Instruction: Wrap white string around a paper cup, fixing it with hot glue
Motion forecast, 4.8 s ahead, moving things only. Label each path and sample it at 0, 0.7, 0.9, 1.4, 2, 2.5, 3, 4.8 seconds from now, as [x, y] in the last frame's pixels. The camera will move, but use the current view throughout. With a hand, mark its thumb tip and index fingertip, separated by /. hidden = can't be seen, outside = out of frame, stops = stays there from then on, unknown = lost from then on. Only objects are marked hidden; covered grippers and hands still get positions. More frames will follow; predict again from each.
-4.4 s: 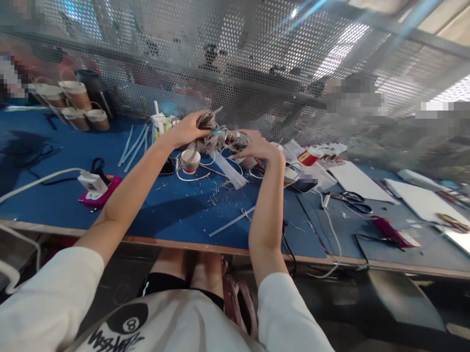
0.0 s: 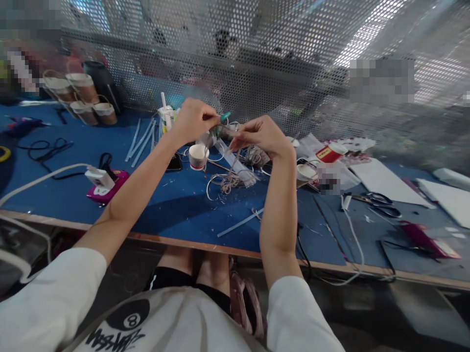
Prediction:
looped hank of whitish string: [219, 131] [182, 96] [160, 89] [232, 131] [119, 88] [238, 135] [181, 91] [209, 111]
right hand: [224, 134]/[233, 142] [292, 97]/[294, 120] [295, 106]/[299, 125] [236, 106]/[237, 126] [268, 121]/[281, 139] [228, 114]/[239, 132] [258, 110]/[266, 132] [288, 82]/[279, 101]

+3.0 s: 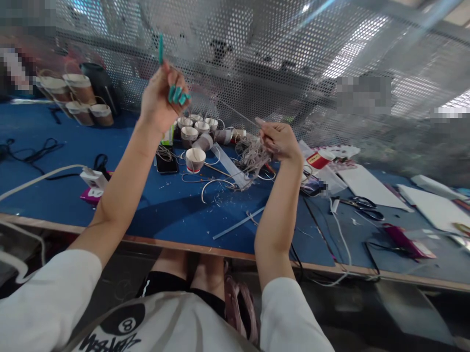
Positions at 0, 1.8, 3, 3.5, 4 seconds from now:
looped hank of whitish string: [181, 96] [207, 116] [232, 125] [195, 102] [196, 111]
left hand: [175, 47]/[190, 92] [195, 77]/[194, 103] [211, 86]/[207, 109] unknown
right hand: [253, 117]/[261, 138] [281, 93]/[272, 109] [291, 84]/[282, 115] [284, 106]/[289, 129] [266, 105]/[267, 129]

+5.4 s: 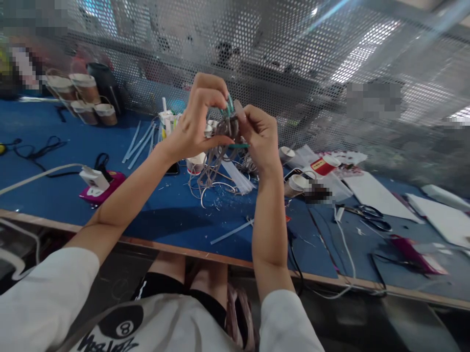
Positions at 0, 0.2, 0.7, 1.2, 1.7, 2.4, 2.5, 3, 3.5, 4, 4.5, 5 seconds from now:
looped hank of whitish string: [220, 145] [223, 142] [227, 148] [194, 111] [183, 106] [178, 108] [180, 108] [210, 125] [219, 135] [222, 133] [221, 135] [222, 142]
left hand: [229, 144]/[223, 106] [230, 155]/[224, 114] [223, 125]/[216, 104] [185, 78]/[181, 66] [176, 71]/[182, 70] [171, 69]/[173, 69] [174, 71]/[176, 72] [206, 95]/[208, 82] [226, 102]/[220, 92] [220, 139]/[216, 78] [231, 141]/[238, 99] [230, 142]/[239, 109]
right hand: [235, 108]/[241, 133] [235, 104]/[241, 132] [237, 104]/[239, 133] [244, 108]/[244, 136] unknown

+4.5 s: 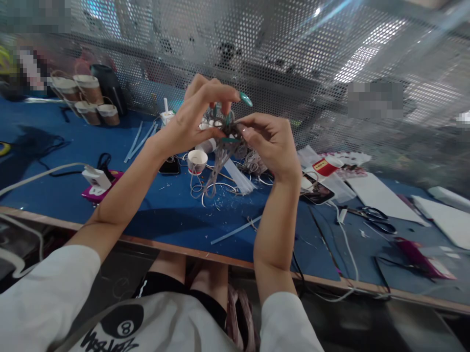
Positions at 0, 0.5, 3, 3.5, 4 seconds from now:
looped hank of whitish string: [222, 135] [223, 142] [277, 119] [316, 139] [278, 127]
left hand: [231, 141]/[239, 99] [231, 142]/[239, 109] [133, 59]/[129, 69] [154, 138]/[148, 136] [181, 148]/[183, 144]
right hand: [231, 128]/[229, 131] [228, 144]/[229, 138] [296, 112]/[285, 126] unknown

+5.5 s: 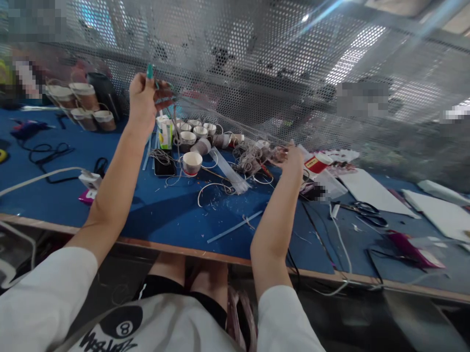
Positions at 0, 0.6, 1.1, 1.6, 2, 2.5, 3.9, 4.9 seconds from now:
looped hank of whitish string: [173, 112] [199, 145] [196, 156] [175, 166] [188, 155] [172, 160] [183, 161] [172, 157]
left hand: [178, 71]/[178, 89] [216, 106]/[207, 114] [206, 141]/[204, 136] [175, 157]/[176, 156] [213, 125]/[201, 132] [192, 145]/[181, 148] [205, 125]/[191, 132] [196, 140]/[183, 142]

